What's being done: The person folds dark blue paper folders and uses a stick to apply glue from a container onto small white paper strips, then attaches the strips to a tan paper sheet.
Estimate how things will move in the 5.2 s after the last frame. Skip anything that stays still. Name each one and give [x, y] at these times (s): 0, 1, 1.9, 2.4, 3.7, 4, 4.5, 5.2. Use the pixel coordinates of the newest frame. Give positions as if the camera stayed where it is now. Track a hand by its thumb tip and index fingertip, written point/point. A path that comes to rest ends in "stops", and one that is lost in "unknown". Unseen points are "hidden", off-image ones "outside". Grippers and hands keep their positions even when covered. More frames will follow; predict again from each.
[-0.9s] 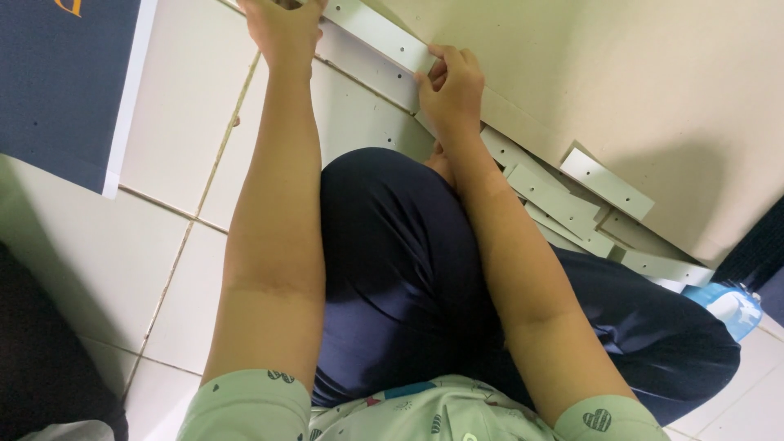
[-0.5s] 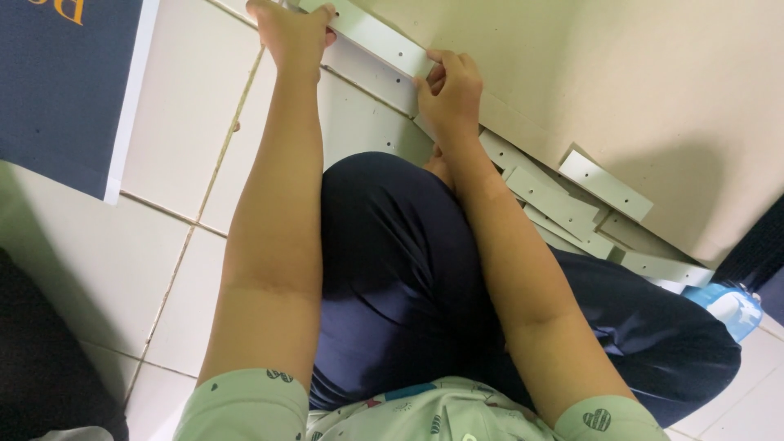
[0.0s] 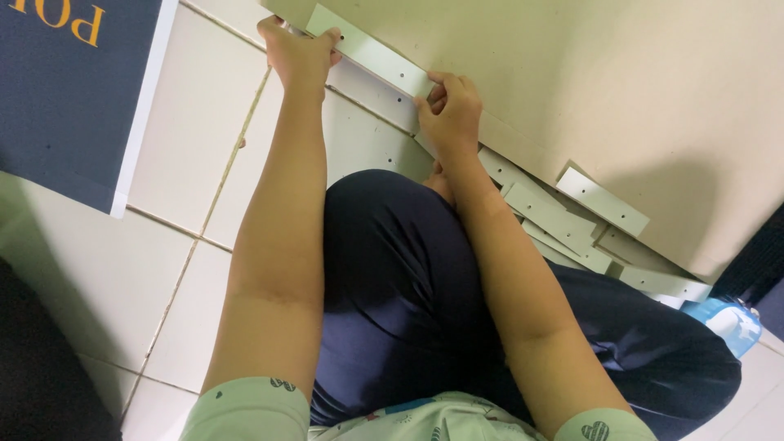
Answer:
left hand: [334, 33]/[290, 19] [327, 32]/[310, 33] [339, 26]/[333, 47] [347, 26]/[338, 40] [327, 21]/[337, 37] [326, 22]/[334, 43] stops
right hand: [419, 100]/[426, 78] [418, 101]/[427, 80] [418, 101]/[426, 80] [421, 101]/[426, 80] [378, 82]/[382, 61] [390, 87]/[409, 56] [406, 95]/[420, 70] [410, 92]/[421, 70]

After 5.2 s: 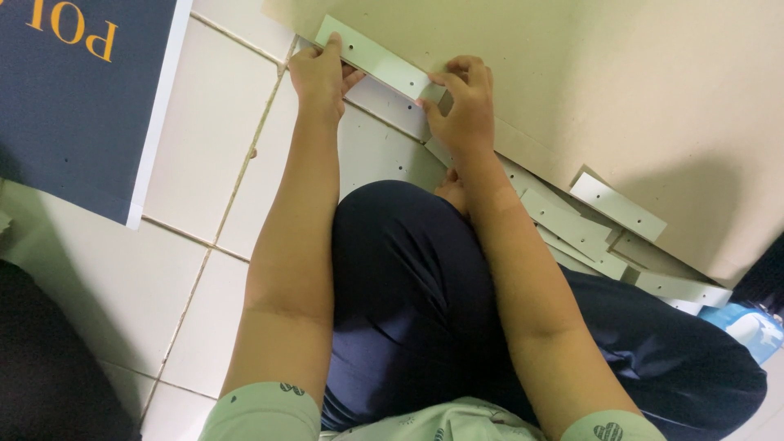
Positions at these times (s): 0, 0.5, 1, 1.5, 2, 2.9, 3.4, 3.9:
left hand: [334, 35]/[340, 53] [334, 35]/[339, 55] [334, 33]/[343, 48] [341, 36]/[348, 52] [348, 32]/[354, 44] [344, 36]/[350, 49] [341, 39]/[342, 61] [332, 44]/[340, 55]
right hand: [420, 100]/[431, 77] [420, 100]/[431, 78] [419, 99]/[430, 78] [417, 100]/[430, 77] [418, 100]/[430, 77] [407, 85]/[395, 64] [411, 118]/[430, 92] [417, 110]/[436, 82]

